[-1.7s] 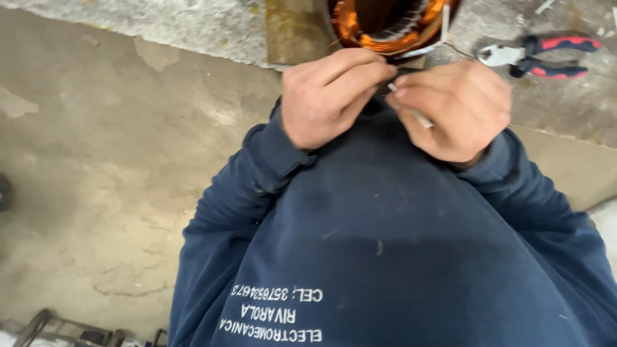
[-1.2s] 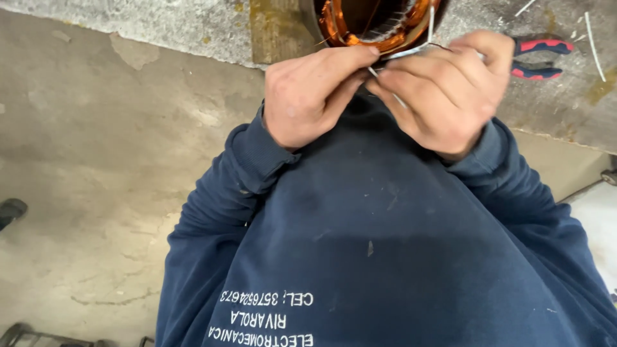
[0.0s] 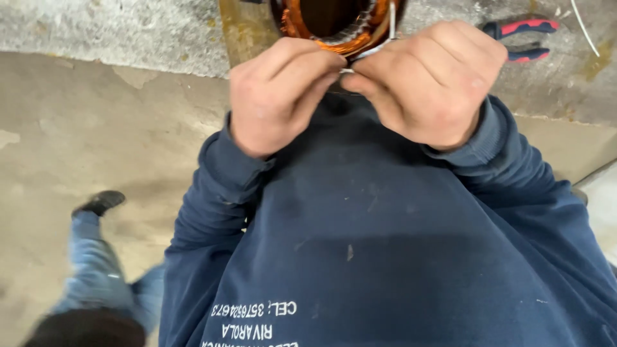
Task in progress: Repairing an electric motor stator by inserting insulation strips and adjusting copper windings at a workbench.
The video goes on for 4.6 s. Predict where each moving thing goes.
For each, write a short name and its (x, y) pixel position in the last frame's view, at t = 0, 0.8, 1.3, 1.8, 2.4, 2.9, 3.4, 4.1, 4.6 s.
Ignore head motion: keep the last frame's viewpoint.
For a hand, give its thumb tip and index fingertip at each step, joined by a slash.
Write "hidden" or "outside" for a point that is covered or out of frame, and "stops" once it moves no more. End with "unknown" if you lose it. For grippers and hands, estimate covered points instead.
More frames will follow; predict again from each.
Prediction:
thin white insulation sleeve: (347, 71) hidden hidden (331, 72) (301, 77) (314, 105) stops
thin white insulation sleeve: outside outside outside outside outside outside outside outside (595, 29)
left hand: (332, 75)/(335, 56) (331, 78)/(328, 67) (313, 84)/(328, 61) (324, 86)/(339, 70) (322, 81)/(338, 71) (311, 95)/(313, 94) (395, 92)/(409, 70) (446, 159)/(451, 158) (390, 107)/(391, 85)
right hand: (363, 78)/(372, 64) (339, 80)/(353, 60) (328, 94)/(342, 77) (334, 103)/(351, 87) (353, 96)/(353, 83) (450, 125)/(462, 125) (515, 78)/(518, 70) (587, 65)/(586, 61) (535, 47)/(531, 36)

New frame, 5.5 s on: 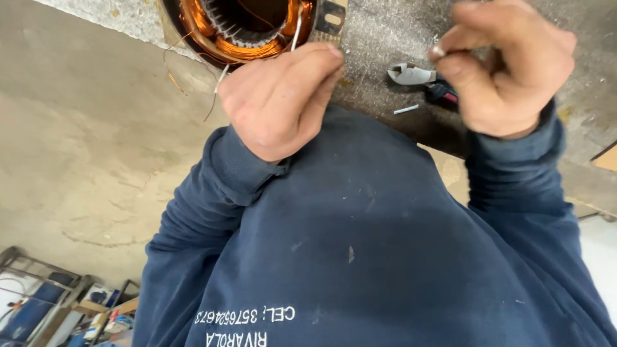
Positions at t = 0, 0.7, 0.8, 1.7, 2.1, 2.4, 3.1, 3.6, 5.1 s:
thin white insulation sleeve: (438, 51) (409, 73) (409, 71) (390, 72) (371, 87) (387, 67) (361, 61) (351, 54) hidden
left hand: (341, 59)/(334, 49) (346, 55)/(333, 39) (347, 54)/(335, 38) (336, 54)/(329, 33) (312, 58)/(330, 30) (305, 42)/(310, 2) (296, 42)/outside (321, 61)/(328, 34) (305, 79)/(302, 66)
right hand: (453, 42)/(462, 22) (399, 78)/(422, 55) (397, 73)/(420, 51) (359, 62)/(389, 63) (335, 66)/(361, 79) (353, 48)/(366, 51) (343, 28)/(337, 38) (353, 44)/(355, 26) (365, 42)/(356, 23)

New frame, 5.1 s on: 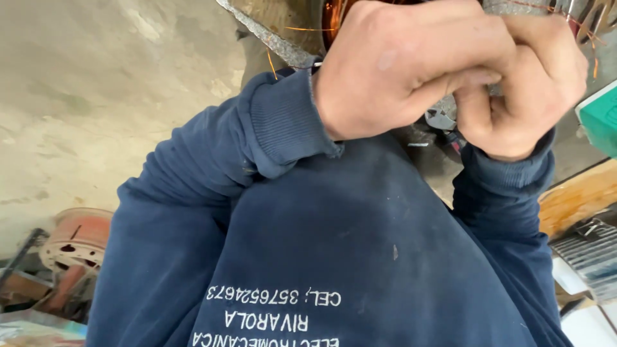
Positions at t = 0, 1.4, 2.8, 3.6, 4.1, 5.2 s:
left hand: (462, 77)/(491, 64) (472, 77)/(478, 58) (494, 60)/(494, 57) (488, 72)/(529, 44) (369, 129)/(383, 126) (370, 113)/(339, 104)
right hand: (468, 64)/(477, 43) (477, 58)/(475, 46) (467, 62)/(469, 51) (461, 69)/(475, 47) (454, 99)/(487, 94) (409, 100)/(435, 95)

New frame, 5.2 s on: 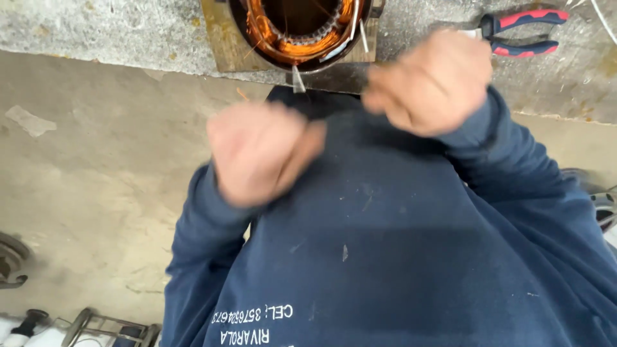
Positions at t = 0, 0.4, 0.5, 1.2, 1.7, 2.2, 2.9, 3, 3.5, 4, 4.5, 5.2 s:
thin white insulation sleeve: (298, 79) (298, 79) (298, 79) (298, 79) (298, 79) (298, 79) (298, 79) (298, 79) (298, 79) (318, 119) (302, 113) (302, 113)
short bluish-white sleeve: (442, 90) (442, 90) (442, 90) (421, 120) (344, 152) (345, 149) (347, 149) (348, 150) (351, 152) (360, 170) (367, 151) (354, 142)
left hand: (324, 131)/(293, 140) (283, 160)/(265, 146) (281, 145)/(268, 115) (241, 189)/(230, 177) (346, 165)/(339, 156) (342, 152)/(335, 142) (335, 149)/(339, 140) (336, 150)/(338, 143) (335, 150)/(337, 146) (316, 135)/(304, 127) (332, 138)/(341, 124) (327, 139)/(341, 114)
right hand: (365, 90)/(379, 75) (496, 95)/(497, 95) (435, 109)/(439, 105) (421, 117)/(429, 115) (357, 152)/(355, 149) (355, 147)/(359, 136) (352, 142)/(360, 136) (353, 146)/(360, 136) (357, 147)/(362, 139) (369, 170)/(377, 161) (374, 148)/(389, 143) (365, 135)/(378, 132)

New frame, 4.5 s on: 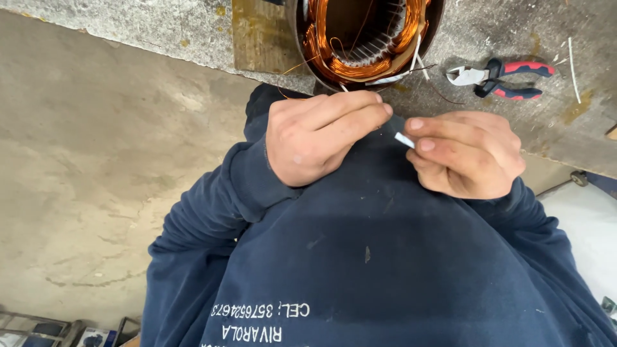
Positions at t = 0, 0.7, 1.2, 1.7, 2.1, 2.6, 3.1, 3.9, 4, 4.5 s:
short bluish-white sleeve: (408, 142) (401, 129) (390, 127) (390, 131) (377, 117) (372, 114) (362, 115) (370, 111) (371, 110) (376, 107)
left hand: (366, 123)/(386, 108) (362, 123)/(390, 96) (353, 109)/(378, 86) (363, 108)/(358, 99) (361, 108)/(354, 98) (355, 104)/(354, 95) (348, 101)/(356, 89) (369, 117)/(374, 101) (357, 111)/(375, 103) (352, 106)/(371, 101)
right hand: (404, 143)/(426, 140) (402, 127)/(421, 126) (390, 127)/(403, 125) (386, 143)/(403, 132) (375, 118)/(388, 112) (360, 119)/(378, 111) (363, 104)/(369, 88) (382, 117)/(398, 113) (383, 117)/(397, 114) (401, 114)/(418, 118)

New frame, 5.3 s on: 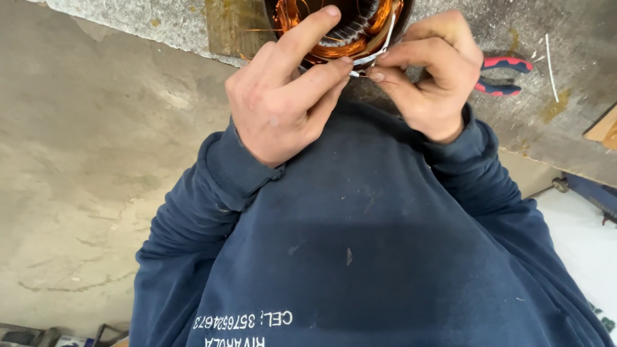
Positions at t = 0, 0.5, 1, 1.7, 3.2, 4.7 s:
thin white insulation sleeve: (378, 53) (371, 48) (361, 52) (357, 56) (361, 54) (371, 56)
short bluish-white sleeve: (353, 73) (348, 67) (343, 60) stops
left hand: (332, 76)/(342, 65) (335, 76)/(341, 58) (333, 83)/(332, 76) (338, 100)/(335, 98) (348, 93)/(324, 113) (391, 93)/(400, 70)
right hand: (369, 68)/(389, 54) (363, 74)/(372, 61) (357, 68)/(373, 58) (369, 64)/(383, 56) (384, 57)/(394, 53) (382, 115)/(400, 76)

